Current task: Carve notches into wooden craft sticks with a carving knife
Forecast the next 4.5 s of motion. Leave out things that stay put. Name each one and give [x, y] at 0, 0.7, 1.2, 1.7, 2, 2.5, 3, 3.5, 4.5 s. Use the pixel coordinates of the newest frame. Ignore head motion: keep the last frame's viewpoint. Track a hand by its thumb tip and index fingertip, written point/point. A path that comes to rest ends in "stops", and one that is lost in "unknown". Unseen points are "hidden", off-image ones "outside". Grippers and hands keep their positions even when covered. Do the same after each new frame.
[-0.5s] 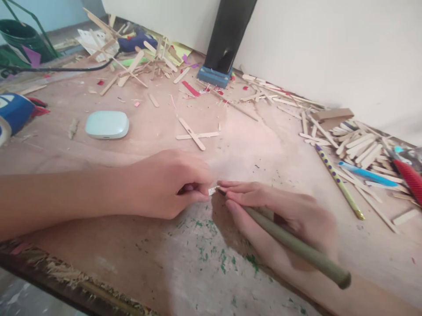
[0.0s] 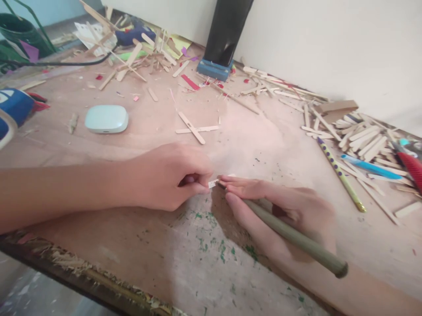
olive-handled carving knife: [280, 227] [300, 189] [291, 208] [290, 194] [307, 196] [280, 208] [276, 209] [271, 216] [280, 203]
wooden craft stick with marked notch: [213, 183] [220, 182] [217, 182] [217, 197] [213, 194] [214, 184] [214, 184] [215, 184] [218, 183]
left hand: [200, 183]/[187, 193] [213, 181]/[199, 186] [201, 172]/[197, 181] [211, 202]/[221, 176] [211, 210]/[227, 172] [217, 204]/[221, 158] [217, 203]/[222, 159] [216, 200]/[222, 159] [225, 204]/[223, 160]
right hand: [229, 195]/[225, 196] [250, 166]/[242, 173] [243, 181]/[235, 195] [248, 171]/[236, 171] [258, 171]/[246, 174] [230, 181]/[220, 187] [229, 182]/[217, 188] [227, 182]/[218, 198] [231, 177]/[223, 181]

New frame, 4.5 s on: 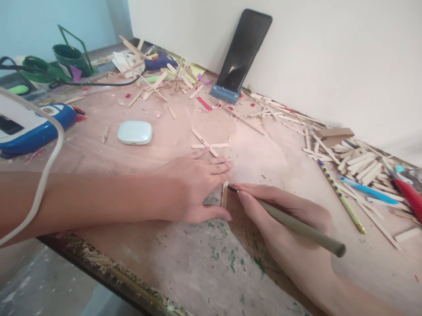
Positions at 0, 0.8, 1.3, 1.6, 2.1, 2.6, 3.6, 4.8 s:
olive-handled carving knife: [285, 219] [279, 225] [280, 226] [280, 223] [276, 226] [271, 228] [270, 233] [281, 189]
left hand: [232, 217]/[230, 175] [232, 215]/[230, 173] [233, 214]/[231, 174] [232, 215]/[230, 173] [229, 208]/[227, 174] [231, 207]/[227, 178] [232, 206]/[225, 178] [232, 218]/[230, 173]
right hand: [240, 192]/[233, 195] [234, 193]/[233, 203] [235, 196]/[232, 203] [229, 193]/[231, 202] unknown

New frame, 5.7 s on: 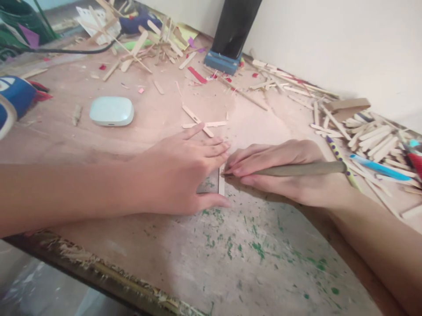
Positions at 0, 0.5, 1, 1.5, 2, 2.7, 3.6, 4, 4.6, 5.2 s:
olive-handled carving knife: [286, 170] [287, 172] [290, 167] [300, 154] [303, 161] [308, 172] [302, 176] [298, 182] [292, 189] [270, 184]
left hand: [230, 200]/[227, 152] [227, 198]/[228, 153] [229, 200]/[230, 155] [230, 197]/[228, 154] [229, 193]/[220, 166] [229, 200]/[230, 164] stops
right hand: [237, 186]/[231, 178] [239, 185]/[233, 177] [244, 183]/[238, 173] [250, 166]/[242, 160] unknown

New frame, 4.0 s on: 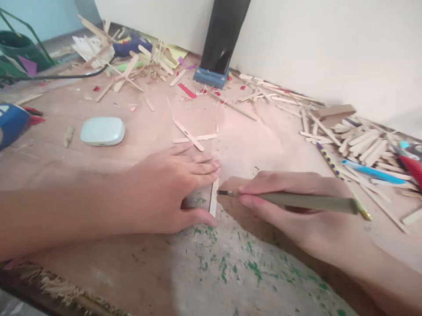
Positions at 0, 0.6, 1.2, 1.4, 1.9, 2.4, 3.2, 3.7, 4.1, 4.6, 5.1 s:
olive-handled carving knife: [284, 197] [281, 203] [261, 196] [257, 196] [257, 194] [258, 195] [253, 196] [256, 193] stops

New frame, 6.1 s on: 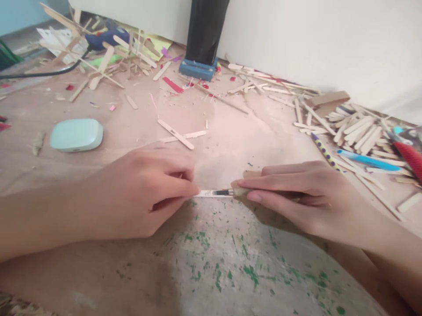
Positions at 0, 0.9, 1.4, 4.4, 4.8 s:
olive-handled carving knife: [254, 191] [243, 194] [243, 192] hidden [311, 146]
wooden craft stick with marked notch: [208, 193] [202, 194] [201, 193] hidden [252, 186]
right hand: [247, 193]/[229, 191] [240, 201]/[220, 193] [241, 198]/[219, 192] unknown

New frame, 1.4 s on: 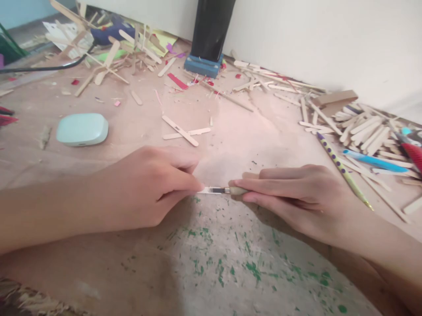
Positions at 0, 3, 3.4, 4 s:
olive-handled carving knife: [248, 190] hidden [318, 145] [350, 242]
wooden craft stick with marked notch: [206, 190] hidden [256, 185] [261, 212]

